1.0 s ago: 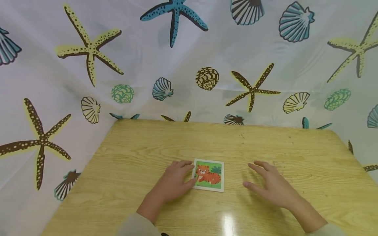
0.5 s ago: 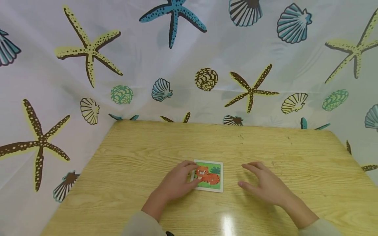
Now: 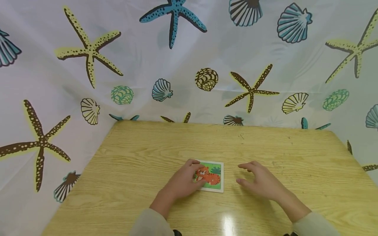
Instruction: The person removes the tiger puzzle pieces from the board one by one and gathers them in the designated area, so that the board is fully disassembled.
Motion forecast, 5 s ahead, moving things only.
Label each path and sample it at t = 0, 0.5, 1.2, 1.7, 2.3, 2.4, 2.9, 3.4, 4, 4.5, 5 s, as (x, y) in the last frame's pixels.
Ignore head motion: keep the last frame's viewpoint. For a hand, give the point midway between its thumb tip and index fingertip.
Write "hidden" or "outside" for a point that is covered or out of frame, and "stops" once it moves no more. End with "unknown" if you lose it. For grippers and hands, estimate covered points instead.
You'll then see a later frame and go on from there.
right hand: (223, 167) (218, 166) (209, 164) stops

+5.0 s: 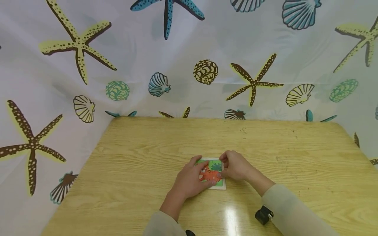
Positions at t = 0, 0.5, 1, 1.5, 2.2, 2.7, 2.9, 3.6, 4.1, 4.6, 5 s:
green and teal leaf puzzle piece: (217, 165) (216, 165) (220, 163) (226, 160) (233, 161) stops
right hand: (207, 162) (206, 156) (209, 155) (213, 152) (220, 154) (221, 156) (220, 157) (220, 157) (220, 156) (217, 158) (208, 162)

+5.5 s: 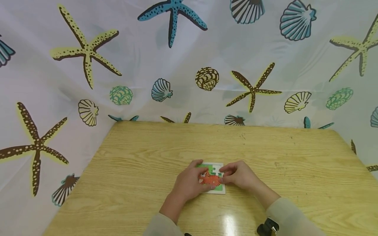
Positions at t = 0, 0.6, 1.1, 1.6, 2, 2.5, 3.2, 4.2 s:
orange tiger back puzzle piece: (217, 178) (217, 178) (217, 178) (217, 178) (217, 176) (221, 174) (232, 171) (244, 169)
right hand: (207, 170) (207, 170) (207, 171) (207, 169) (207, 167) (212, 165) (221, 162) (232, 160)

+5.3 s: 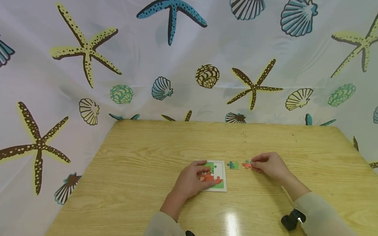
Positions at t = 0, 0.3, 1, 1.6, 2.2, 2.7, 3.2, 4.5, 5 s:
right hand: (235, 158) (235, 158) (235, 158) (228, 159) (216, 169) (211, 171) (210, 174) (208, 174) (210, 171)

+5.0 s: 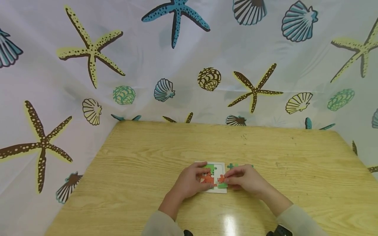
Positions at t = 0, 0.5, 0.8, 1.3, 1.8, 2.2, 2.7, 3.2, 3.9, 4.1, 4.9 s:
orange and green corner puzzle piece: (222, 182) (226, 178) (227, 180) (230, 179) (238, 174) (245, 171) (251, 167) (254, 165) (259, 165) (261, 165) (265, 169)
right hand: (211, 173) (214, 169) (215, 170) (218, 170) (224, 166) (229, 163) (235, 159) (239, 158) (244, 157) (245, 157) (248, 161)

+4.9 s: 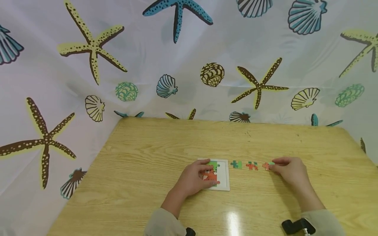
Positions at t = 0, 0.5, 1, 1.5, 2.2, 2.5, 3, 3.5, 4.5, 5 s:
right hand: (251, 159) (253, 160) (250, 159) (240, 163) (226, 164) (220, 163) (212, 161) (208, 161) (206, 159) (204, 158)

